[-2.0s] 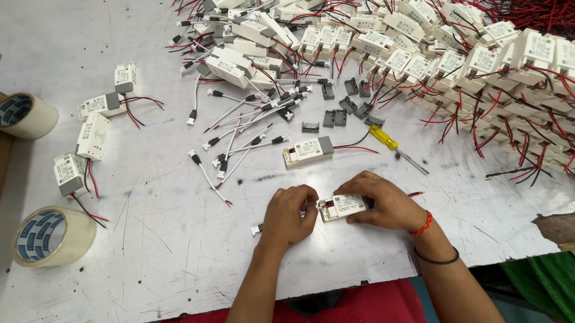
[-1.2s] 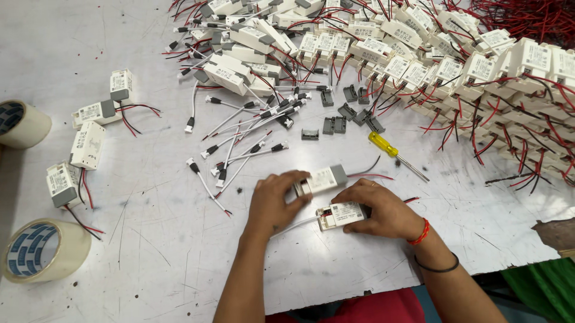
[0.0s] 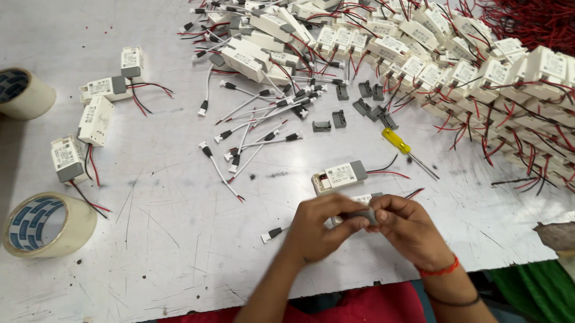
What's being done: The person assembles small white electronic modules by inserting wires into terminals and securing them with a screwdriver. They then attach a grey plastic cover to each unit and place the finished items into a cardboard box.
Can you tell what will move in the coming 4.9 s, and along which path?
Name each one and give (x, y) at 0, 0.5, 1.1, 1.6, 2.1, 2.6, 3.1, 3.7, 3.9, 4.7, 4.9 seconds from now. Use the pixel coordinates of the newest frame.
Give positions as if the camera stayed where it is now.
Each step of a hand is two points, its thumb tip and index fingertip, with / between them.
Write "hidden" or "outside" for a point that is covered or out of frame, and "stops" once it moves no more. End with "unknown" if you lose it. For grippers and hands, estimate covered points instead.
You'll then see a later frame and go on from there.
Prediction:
white electronic module: (359, 203) (359, 203) (359, 203) (352, 225) (358, 221) (357, 220) (355, 221) (351, 233) stops
grey plastic cover: (364, 216) (340, 242) (360, 213) (337, 230) (339, 218) (340, 218) (337, 220) (334, 226) stops
left hand: (364, 222)/(361, 204) (331, 239)/(328, 235) (340, 240)/(333, 213) (327, 236)/(334, 205) (334, 236)/(321, 185) (337, 236)/(325, 190) (337, 239)/(328, 199) (336, 232)/(330, 212) (331, 232)/(329, 209) (330, 248)/(330, 204) (330, 245)/(328, 209)
right hand: (379, 214)/(369, 212) (355, 250)/(357, 223) (351, 228)/(365, 209) (345, 250)/(343, 228) (345, 237)/(342, 210) (346, 236)/(344, 218) (348, 238)/(341, 222) (339, 249)/(337, 223) (339, 250)/(336, 220) (338, 249)/(333, 229) (340, 249)/(335, 230)

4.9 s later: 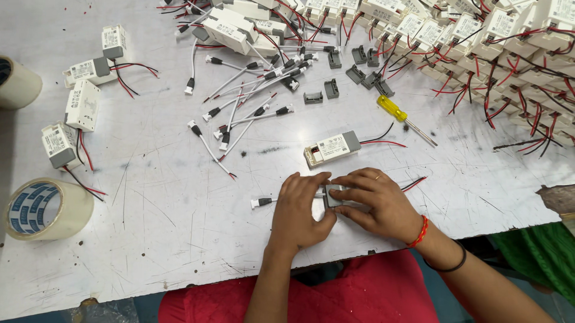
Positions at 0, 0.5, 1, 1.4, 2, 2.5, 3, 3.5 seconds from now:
white electronic module: (349, 196) (345, 191) (342, 194) (345, 191) (346, 198) (345, 206) (351, 202) (327, 198)
grey plastic cover: (332, 196) (330, 194) (323, 199) (331, 192) (327, 199) (328, 207) (338, 202) hidden
left hand: (330, 208)/(327, 173) (333, 209)/(325, 178) (327, 210)/(325, 188) (342, 205)/(329, 177) (340, 208)/(328, 183) (341, 214)/(330, 198) (342, 216)/(330, 187) (338, 214)/(317, 197)
right hand: (340, 212)/(334, 194) (342, 211)/(339, 176) (332, 207)/(333, 184) (338, 183)/(336, 175) (342, 210)/(339, 184) (337, 218)/(341, 198) (352, 218)/(341, 188) (307, 172)/(316, 181)

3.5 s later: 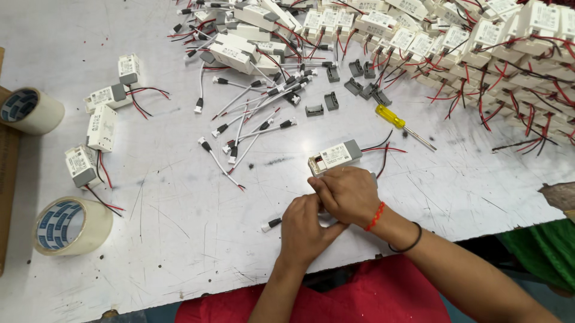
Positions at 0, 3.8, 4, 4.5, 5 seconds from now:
white electronic module: (334, 205) hidden hidden (181, 45) (181, 45)
white electronic module: (335, 157) (311, 193) (334, 202) (356, 209) (353, 209)
left hand: (346, 220)/(325, 204) (301, 211)/(296, 188) (318, 218)/(308, 195) (341, 222)/(331, 200) (329, 218)/(327, 198)
right hand: (313, 180)/(323, 189) (404, 279)/(409, 298) (374, 244)/(371, 226) (349, 224)/(349, 195) (343, 222)/(340, 195)

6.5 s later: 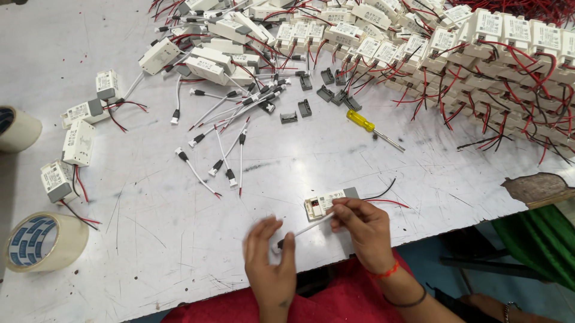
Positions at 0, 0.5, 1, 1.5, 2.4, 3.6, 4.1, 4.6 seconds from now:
yellow-handled screwdriver: (372, 128) (372, 128) (372, 128) (365, 125) (379, 158) (329, 189) stops
white connector cable: (307, 228) (291, 226) (297, 230) (272, 215) (269, 207) stops
left hand: (288, 233)/(278, 222) (309, 214)/(307, 208) (314, 213)/(316, 211) (296, 201)/(297, 197) (304, 208)/(306, 205) (306, 208)/(304, 207) stops
right hand: (340, 207)/(332, 203) (325, 208)/(316, 205) (325, 214)/(320, 214) (367, 126)/(368, 119) (384, 160)/(386, 137) (334, 196)/(339, 163) (333, 196)/(336, 168) (331, 195)/(334, 166)

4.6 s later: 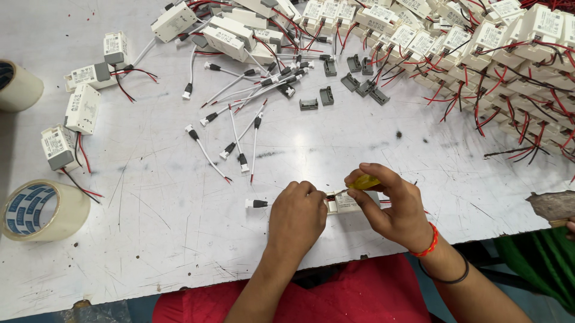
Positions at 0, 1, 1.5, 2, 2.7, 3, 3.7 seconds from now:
yellow-handled screwdriver: (353, 187) (350, 186) (359, 187) (360, 184) (362, 182) (361, 179) (365, 176)
left hand: (323, 203)/(321, 200) (322, 200)/(324, 199) (324, 200)/(326, 197) (326, 200)/(325, 199) (325, 201)/(330, 197) (328, 199)/(331, 189) (331, 197)/(331, 188)
right hand: (352, 193)/(361, 163) (348, 194)/(353, 167) (360, 194)/(373, 162) stops

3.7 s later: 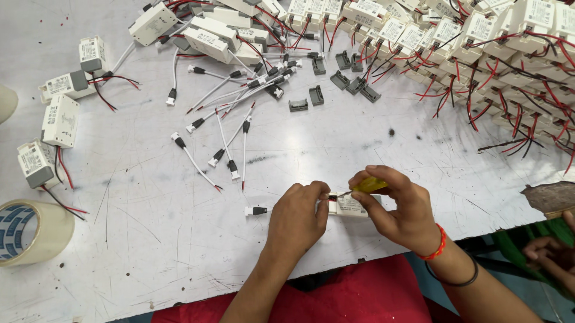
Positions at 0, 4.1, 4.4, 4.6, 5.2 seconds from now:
white electronic module: (353, 205) (310, 209) (313, 209) (315, 209) (318, 207)
yellow-handled screwdriver: (359, 188) (349, 237) (350, 237) (353, 238) (356, 230)
white connector cable: (283, 207) hidden hidden hidden (272, 212)
right hand: (357, 196)/(366, 165) (312, 229)/(316, 203) (311, 229)/(318, 203) (313, 228)/(321, 204) (325, 220)/(332, 205)

